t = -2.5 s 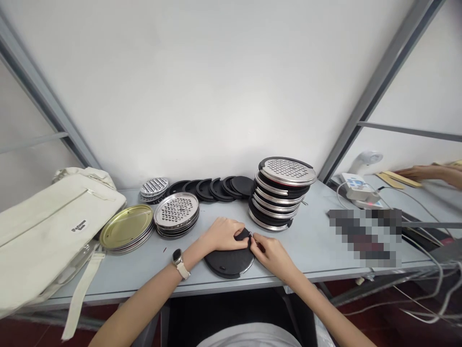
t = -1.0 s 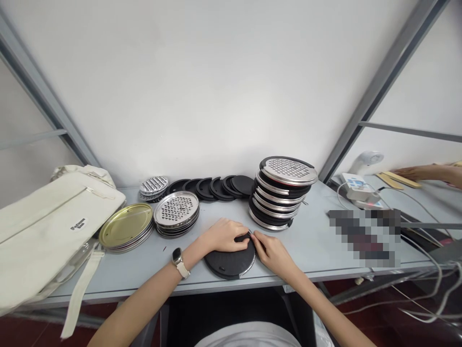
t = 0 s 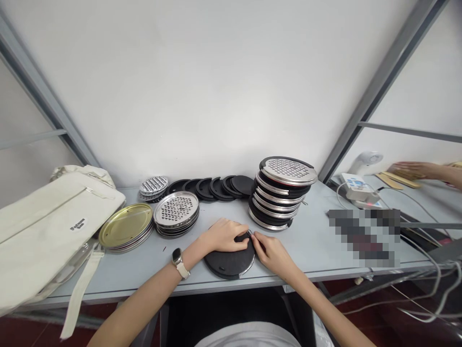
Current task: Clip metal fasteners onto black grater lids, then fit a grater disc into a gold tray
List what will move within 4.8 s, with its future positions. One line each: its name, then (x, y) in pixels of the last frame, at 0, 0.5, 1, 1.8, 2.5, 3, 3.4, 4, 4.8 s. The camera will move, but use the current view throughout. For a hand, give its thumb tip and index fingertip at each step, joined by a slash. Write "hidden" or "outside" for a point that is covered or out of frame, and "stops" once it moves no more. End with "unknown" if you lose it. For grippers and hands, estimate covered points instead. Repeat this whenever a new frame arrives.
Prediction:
left hand: (246, 240)/(240, 238) (246, 240)/(240, 238) (245, 240)/(240, 238) (245, 240)/(240, 238) (247, 242)/(241, 239) (248, 243)/(241, 239) (248, 243)/(241, 239) (246, 238)/(241, 236) (247, 240)/(249, 234)

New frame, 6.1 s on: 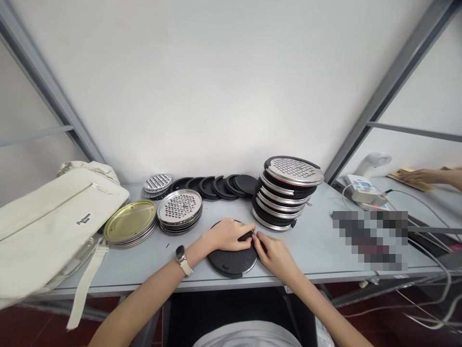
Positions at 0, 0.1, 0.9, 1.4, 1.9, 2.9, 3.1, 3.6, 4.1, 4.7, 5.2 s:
left hand: (250, 240)/(249, 234) (250, 239)/(249, 233) (250, 239)/(251, 237) (250, 240)/(254, 234) (248, 234)/(246, 225) (249, 240)/(245, 237) stops

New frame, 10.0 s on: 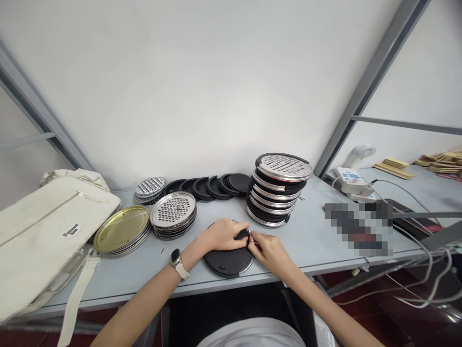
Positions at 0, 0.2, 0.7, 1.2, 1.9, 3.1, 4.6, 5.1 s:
round black grater lid with metal rim: (229, 250) (229, 250) (229, 250) (229, 250) (230, 249) (228, 243) (226, 241) (229, 248)
left hand: (246, 238)/(243, 236) (246, 239)/(244, 236) (246, 240)/(245, 237) (246, 240)/(242, 239) (245, 241)/(241, 238) (242, 229)/(240, 224) (240, 227)/(236, 227) (245, 238)/(239, 237)
right hand: (251, 238)/(254, 248) (251, 239)/(254, 248) (251, 239)/(254, 248) (252, 239)/(254, 247) (254, 235)/(254, 243) (260, 232)/(260, 241) (253, 235)/(255, 245) (251, 237)/(254, 245)

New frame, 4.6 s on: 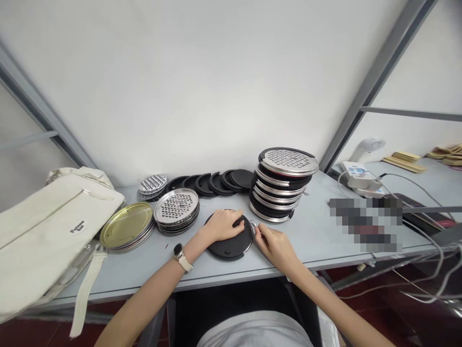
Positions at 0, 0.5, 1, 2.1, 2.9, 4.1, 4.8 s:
left hand: (243, 223)/(238, 223) (248, 233)/(242, 232) (246, 229)/(240, 229) stops

